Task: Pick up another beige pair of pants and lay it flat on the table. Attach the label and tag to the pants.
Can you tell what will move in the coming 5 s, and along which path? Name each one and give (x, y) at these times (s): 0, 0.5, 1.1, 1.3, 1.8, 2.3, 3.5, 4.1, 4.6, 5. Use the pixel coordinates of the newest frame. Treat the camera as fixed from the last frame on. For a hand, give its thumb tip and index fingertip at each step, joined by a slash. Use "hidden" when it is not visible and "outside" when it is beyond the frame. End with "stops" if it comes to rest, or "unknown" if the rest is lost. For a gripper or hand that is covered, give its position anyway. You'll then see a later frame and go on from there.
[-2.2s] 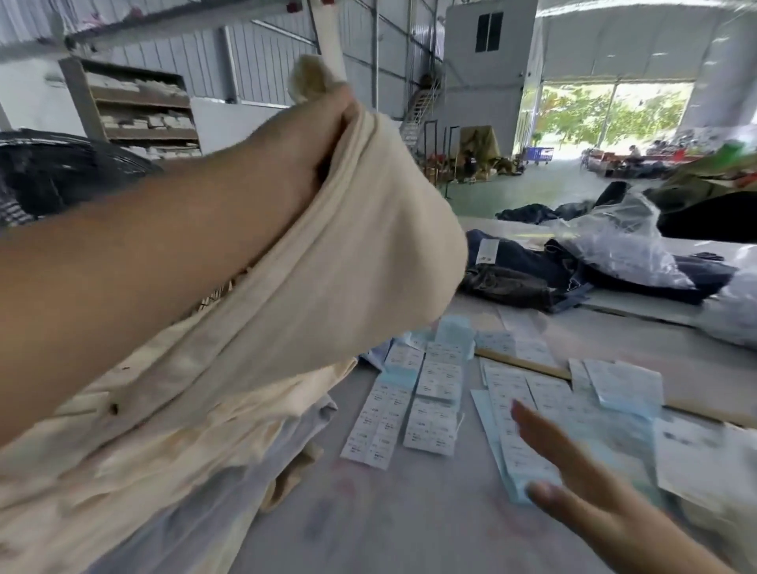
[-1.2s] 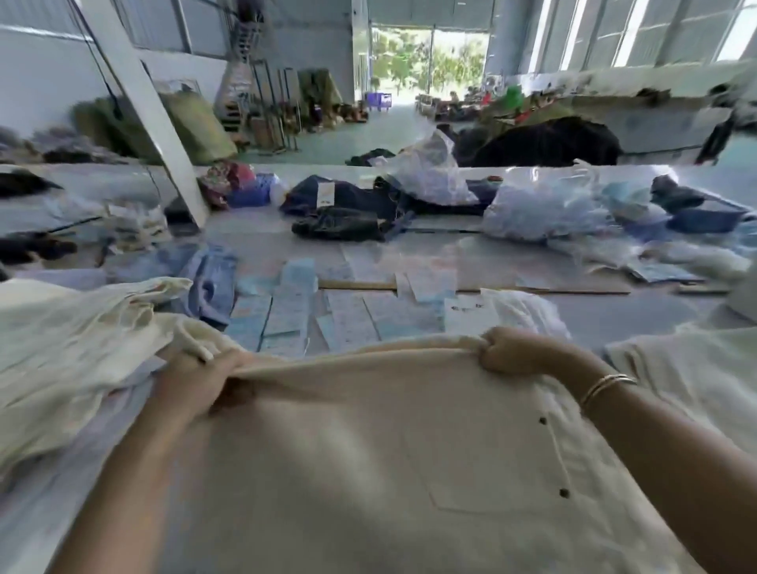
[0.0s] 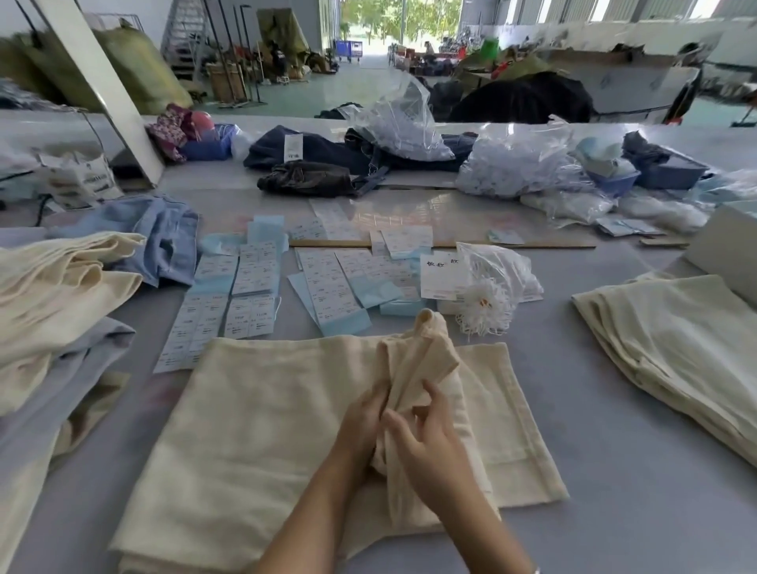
beige pants: (319, 438) (321, 438) (317, 433) (318, 432) (316, 433) (361, 415) stops
white paper hang tag: (442, 276) (442, 276) (442, 276) (442, 276) (442, 276) (442, 276) (341, 349) (349, 393) stops
left hand: (387, 373)/(413, 389) (383, 382)/(404, 391) (399, 404)/(404, 409) (392, 399)/(409, 401) (388, 397)/(413, 393) (390, 383)/(390, 354) (335, 324)/(349, 335) (348, 343)/(348, 348) (349, 342)/(348, 348) (347, 346)/(346, 356)
right hand: (384, 410)/(420, 372) (426, 396)/(426, 369) (442, 392)/(437, 367) (450, 393)/(442, 368) (464, 396)/(456, 387) (599, 382)/(583, 362) (354, 386)/(358, 385) (359, 308)/(348, 307) (347, 326)/(343, 319) (348, 320)/(353, 322)

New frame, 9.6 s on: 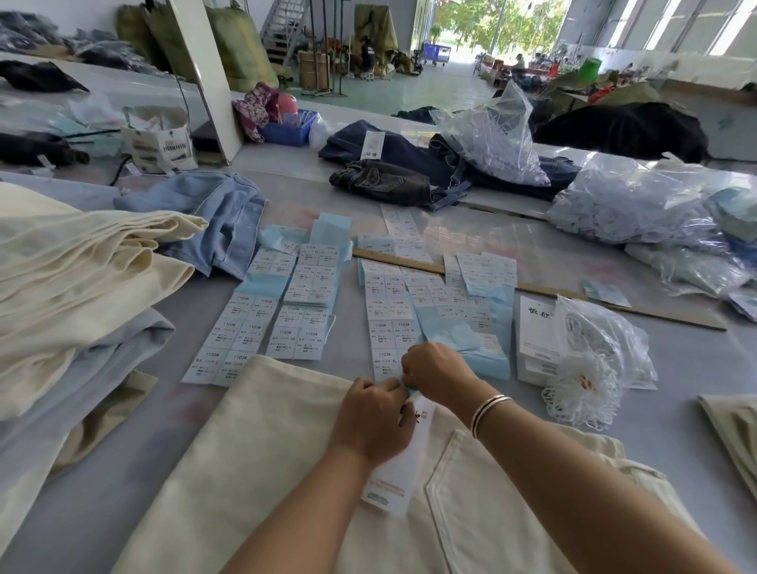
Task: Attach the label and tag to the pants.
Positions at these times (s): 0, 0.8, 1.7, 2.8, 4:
white paper hang tag: (400, 462) (398, 462) (437, 431) (445, 472) (594, 447)
small white sticker label: (403, 373) (438, 350) (438, 436) (445, 473) hidden
left hand: (406, 415)/(402, 416) (406, 404)/(401, 414) (430, 397)/(448, 403) (456, 443)/(447, 443) (604, 433)/(603, 395)
right hand: (410, 361)/(411, 366) (436, 349)/(438, 357) (437, 511)/(444, 492) (552, 373)/(551, 370) (591, 351)/(586, 356)

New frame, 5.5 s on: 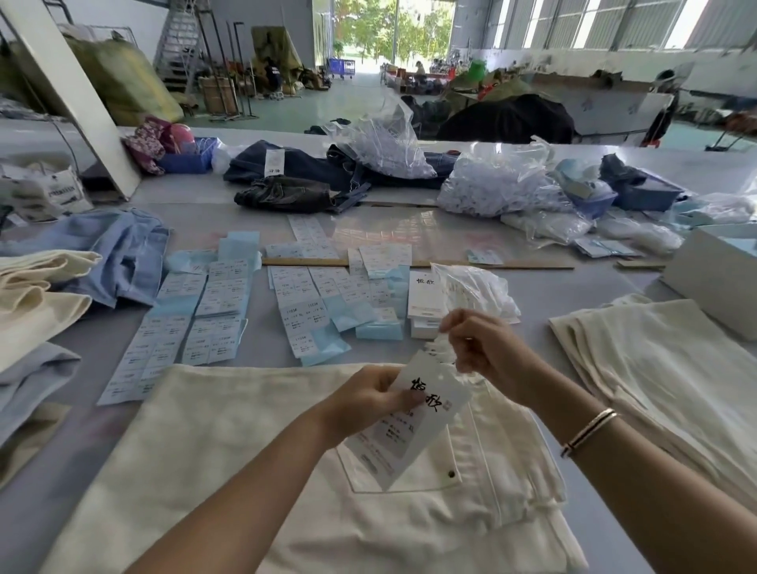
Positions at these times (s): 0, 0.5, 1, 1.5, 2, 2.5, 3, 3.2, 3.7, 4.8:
beige pants: (331, 485) (331, 485) (331, 485) (331, 485) (331, 485) (331, 485) (331, 485) (331, 485) (360, 457) (357, 458)
white paper hang tag: (406, 420) (387, 423) (372, 431) (378, 434) (395, 441) (439, 423) (460, 428) (456, 429) (444, 429) (449, 439)
small white sticker label: (400, 426) (380, 432) (366, 436) (373, 438) (401, 432) (427, 426) (454, 428) (448, 429) (439, 431) (448, 441)
white tag string: (442, 338) (437, 388) (414, 389) (411, 392) (419, 409) (482, 368) (495, 379) (491, 371) (477, 371) (440, 398)
left hand: (430, 394)/(433, 397) (405, 407)/(412, 400) (405, 392)/(404, 407) (410, 396)/(395, 383) (414, 403)/(412, 405) (482, 357)/(480, 356) (494, 375)/(482, 375) (486, 371)/(484, 372) (469, 367)/(482, 364) (479, 377)/(482, 377)
right hand: (450, 339)/(440, 339) (414, 399)/(403, 401) (413, 393)/(398, 404) (416, 394)/(407, 410) (421, 414)/(416, 414) (484, 370)/(476, 373) (501, 379)/(503, 379) (488, 374)/(487, 384) (480, 373)/(475, 386) (476, 369)/(478, 389)

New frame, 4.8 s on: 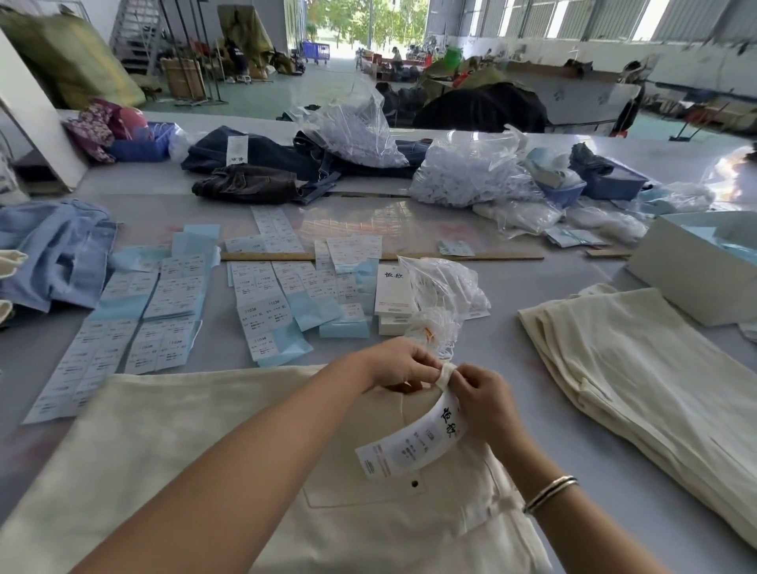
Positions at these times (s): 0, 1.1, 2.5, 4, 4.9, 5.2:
beige pants: (302, 479) (297, 485) (274, 473) stops
white paper hang tag: (414, 443) (410, 454) (431, 460) (424, 458) (416, 466) (416, 467)
small white sticker label: (413, 445) (411, 458) (428, 454) (422, 455) hidden hidden
white tag string: (405, 400) (401, 414) (418, 376) (416, 376) (424, 382) (422, 382)
left hand: (444, 377)/(447, 376) (440, 390)/(437, 394) (405, 387)/(414, 372) (407, 372)/(417, 384) (420, 382)/(424, 387) (418, 381)/(424, 389)
right hand: (442, 368)/(444, 389) (432, 378)/(430, 391) (430, 376)/(440, 358) (422, 372)/(431, 363) stops

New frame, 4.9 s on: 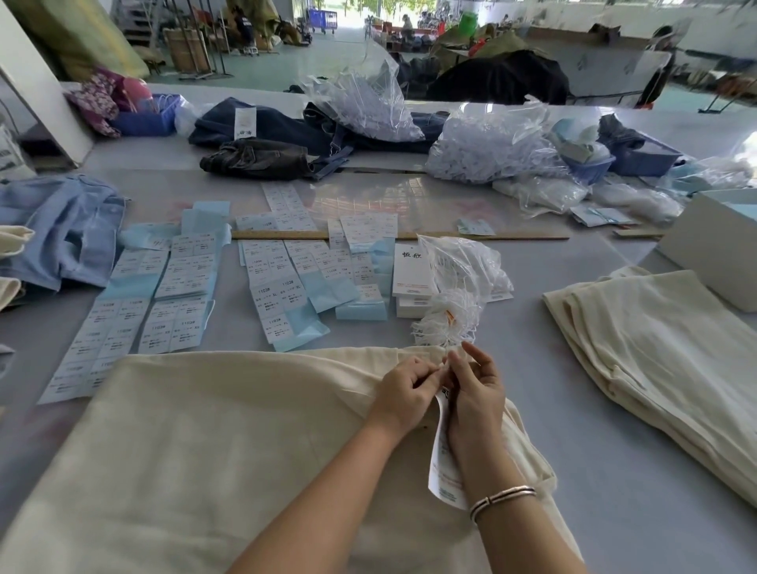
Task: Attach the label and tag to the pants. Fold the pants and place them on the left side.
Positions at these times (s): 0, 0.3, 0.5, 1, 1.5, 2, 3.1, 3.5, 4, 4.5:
beige pants: (296, 462) (296, 462) (296, 462) (296, 462) (296, 462) (281, 475) hidden hidden hidden hidden
white paper hang tag: (442, 456) (442, 456) (440, 456) (439, 453) (440, 451) (490, 467) hidden hidden hidden hidden
small white sticker label: hidden hidden hidden (438, 452) (440, 445) (490, 463) hidden hidden hidden hidden
left hand: (444, 367)/(447, 372) (442, 366)/(447, 374) (440, 366)/(445, 375) (438, 367)/(443, 376) (443, 365)/(443, 370) (105, 414)/(52, 404) unknown
right hand: (449, 352)/(460, 343) (448, 354)/(459, 344) (448, 354)/(459, 345) (447, 357)/(458, 348) (446, 361)/(447, 349) (508, 329)/(502, 308) unknown

